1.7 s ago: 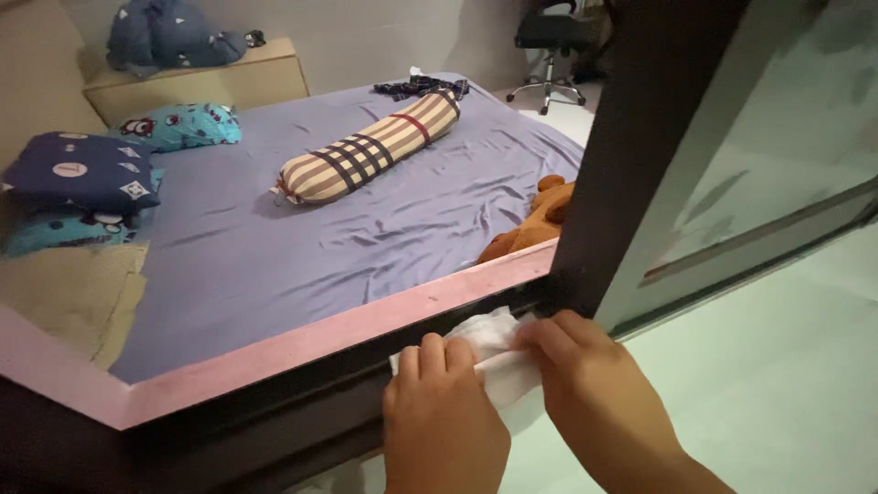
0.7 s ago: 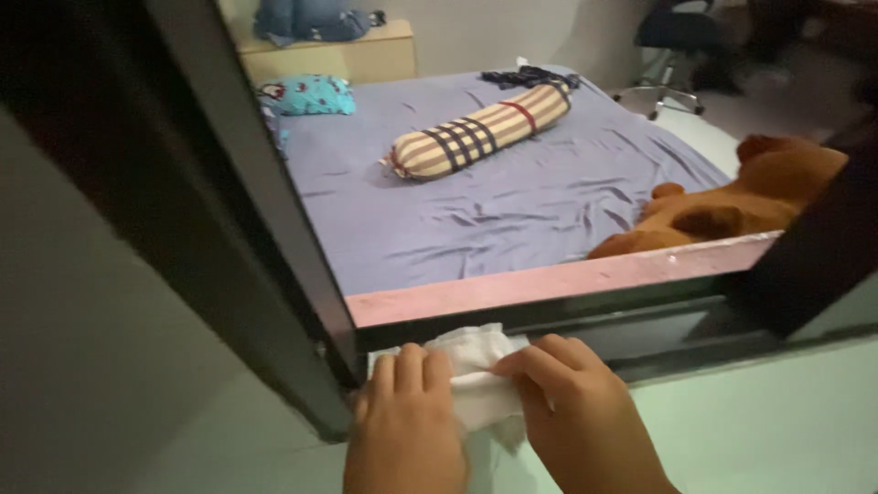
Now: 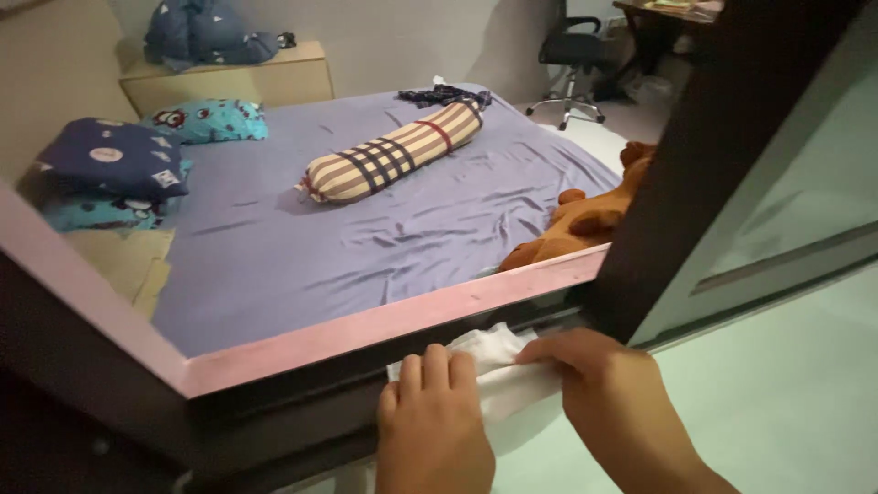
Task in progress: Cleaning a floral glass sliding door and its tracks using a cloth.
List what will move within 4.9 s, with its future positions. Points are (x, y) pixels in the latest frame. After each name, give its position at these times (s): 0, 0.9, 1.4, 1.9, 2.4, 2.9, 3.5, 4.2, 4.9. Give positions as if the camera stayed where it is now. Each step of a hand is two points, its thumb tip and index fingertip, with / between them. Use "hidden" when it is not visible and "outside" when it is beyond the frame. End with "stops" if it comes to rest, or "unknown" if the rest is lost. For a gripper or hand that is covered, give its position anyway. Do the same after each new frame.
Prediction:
white cleaning cloth: (488, 370) (332, 426) (357, 416) (530, 360) (384, 410) (358, 419) (506, 369) (336, 430) (508, 369)
left hand: (460, 411)/(462, 365) (305, 471)/(304, 417) (331, 475)/(337, 417) (512, 411)/(506, 364) (369, 467)/(356, 414) (341, 473)/(343, 409) (486, 417)/(480, 376) (310, 481)/(319, 426) (489, 415)/(479, 374)
right hand: (567, 372)/(531, 347) (419, 405)/(380, 398) (406, 415)/(400, 403) (575, 355)/(566, 339) (436, 396)/(429, 386) (401, 411)/(395, 398) (550, 369)/(550, 353) (388, 426)/(382, 411) (557, 357)/(555, 356)

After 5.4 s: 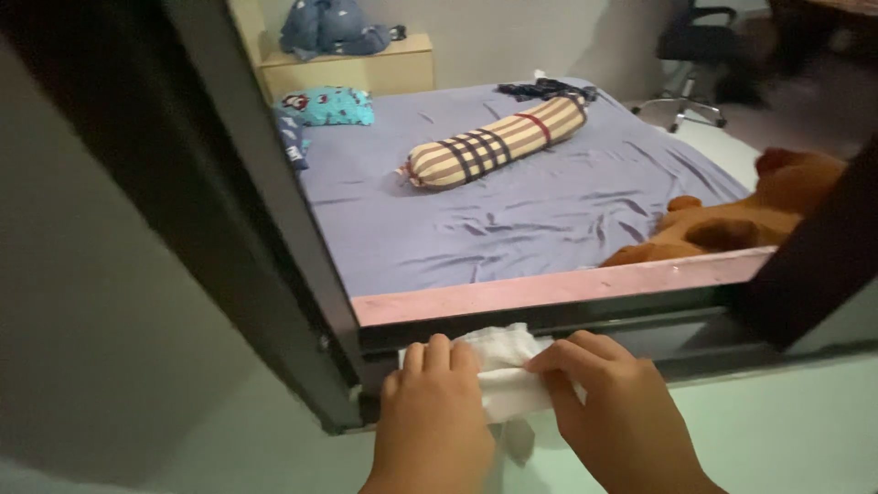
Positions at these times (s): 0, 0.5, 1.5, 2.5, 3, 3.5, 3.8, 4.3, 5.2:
white cleaning cloth: (492, 370) (654, 348) (518, 370) (488, 377) (567, 362) (644, 355) (526, 371) (500, 372) (594, 360)
left hand: (464, 404)/(468, 362) (617, 381)/(622, 354) (491, 390)/(494, 369) (457, 403)/(464, 377) (541, 404)/(547, 362) (610, 393)/(617, 361) (496, 400)/(501, 377) (471, 410)/(475, 378) (564, 396)/(569, 366)
right hand: (545, 372)/(537, 362) (715, 356)/(707, 341) (573, 378)/(557, 360) (539, 380)/(534, 367) (616, 366)/(613, 359) (704, 361)/(699, 354) (579, 373)/(573, 360) (549, 372)/(544, 365) (654, 367)/(643, 349)

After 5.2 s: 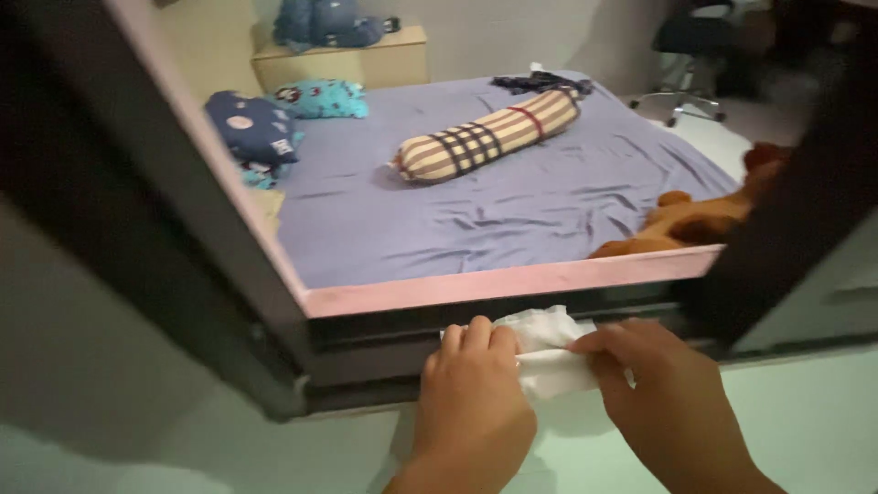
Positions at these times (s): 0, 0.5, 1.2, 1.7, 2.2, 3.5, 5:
white cleaning cloth: (535, 351) (413, 366) (614, 342) (478, 358) (415, 369) (459, 366) (429, 373)
left hand: (504, 387)/(511, 357) (388, 407)/(386, 368) (583, 382)/(583, 348) (455, 400)/(456, 358) (396, 411)/(401, 364) (444, 388)/(444, 370) (411, 392)/(411, 364)
right hand: (593, 359)/(583, 340) (469, 369)/(459, 361) (683, 349)/(666, 336) (517, 372)/(527, 366) (452, 377)/(446, 360) (497, 367)/(490, 351) (463, 377)/(454, 355)

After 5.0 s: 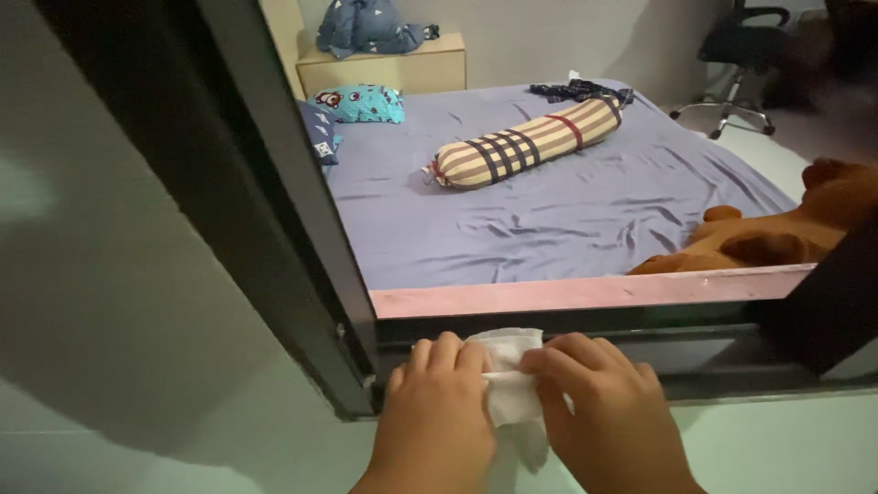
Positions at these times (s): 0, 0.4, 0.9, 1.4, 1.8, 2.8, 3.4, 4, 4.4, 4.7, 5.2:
white cleaning cloth: (502, 375) (547, 370) (685, 362) (489, 374) (506, 372) (505, 373) (677, 356) (485, 374) (547, 370) (661, 363) (504, 375)
left hand: (483, 393)/(483, 365) (524, 394)/(530, 360) (650, 398)/(654, 367) (471, 392)/(471, 364) (487, 416)/(487, 375) (460, 443)/(469, 378) (669, 424)/(643, 345) (475, 439)/(451, 362) (567, 447)/(511, 364) (683, 442)/(629, 355) (499, 451)/(463, 373)
right hand: (538, 381)/(529, 358) (589, 378)/(579, 361) (742, 372)/(737, 356) (533, 381)/(527, 372) (561, 386)/(545, 366) (563, 428)/(548, 378) (727, 417)/(728, 354) (532, 447)/(535, 377) (603, 424)/(596, 369) (728, 400)/(719, 364) (564, 426)/(552, 367)

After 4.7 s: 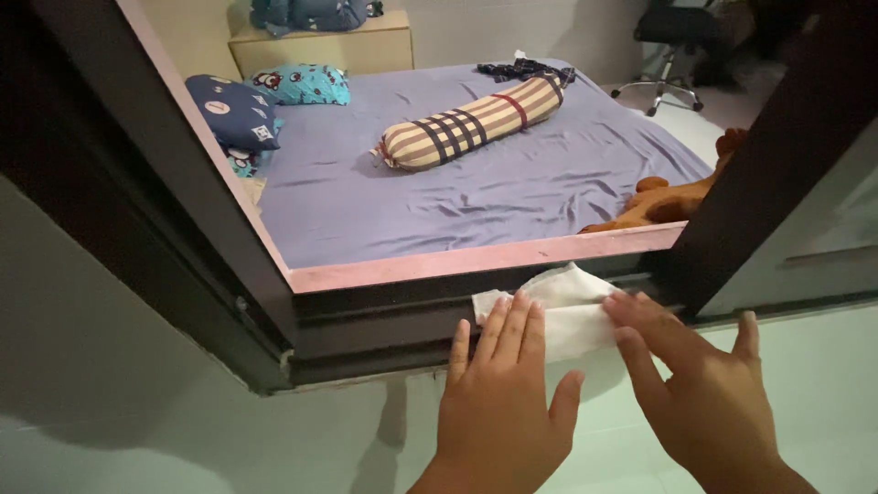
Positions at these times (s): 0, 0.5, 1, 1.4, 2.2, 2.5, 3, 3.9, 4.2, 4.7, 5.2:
white cleaning cloth: (558, 312) (414, 335) (531, 315) (567, 313) (406, 318) (515, 304) (607, 288) (373, 326) (523, 299) (614, 295) (649, 349)
left hand: (573, 379)/(528, 306) (411, 407)/(375, 337) (519, 379)/(502, 321) (555, 393)/(538, 321) (408, 395)/(374, 322) (522, 387)/(483, 301) (603, 373)/(570, 283) (402, 383)/(348, 309) (542, 373)/(494, 289) (572, 357)/(577, 297) (565, 250)/(591, 276)
right hand: (616, 339)/(610, 308) (469, 377)/(457, 323) (599, 349)/(582, 311) (636, 349)/(628, 312) (420, 365)/(410, 305) (537, 367)/(521, 287) (631, 317)/(611, 270) (377, 323)/(369, 307) (527, 299)/(523, 279) (601, 364)/(599, 284) (681, 340)/(657, 355)

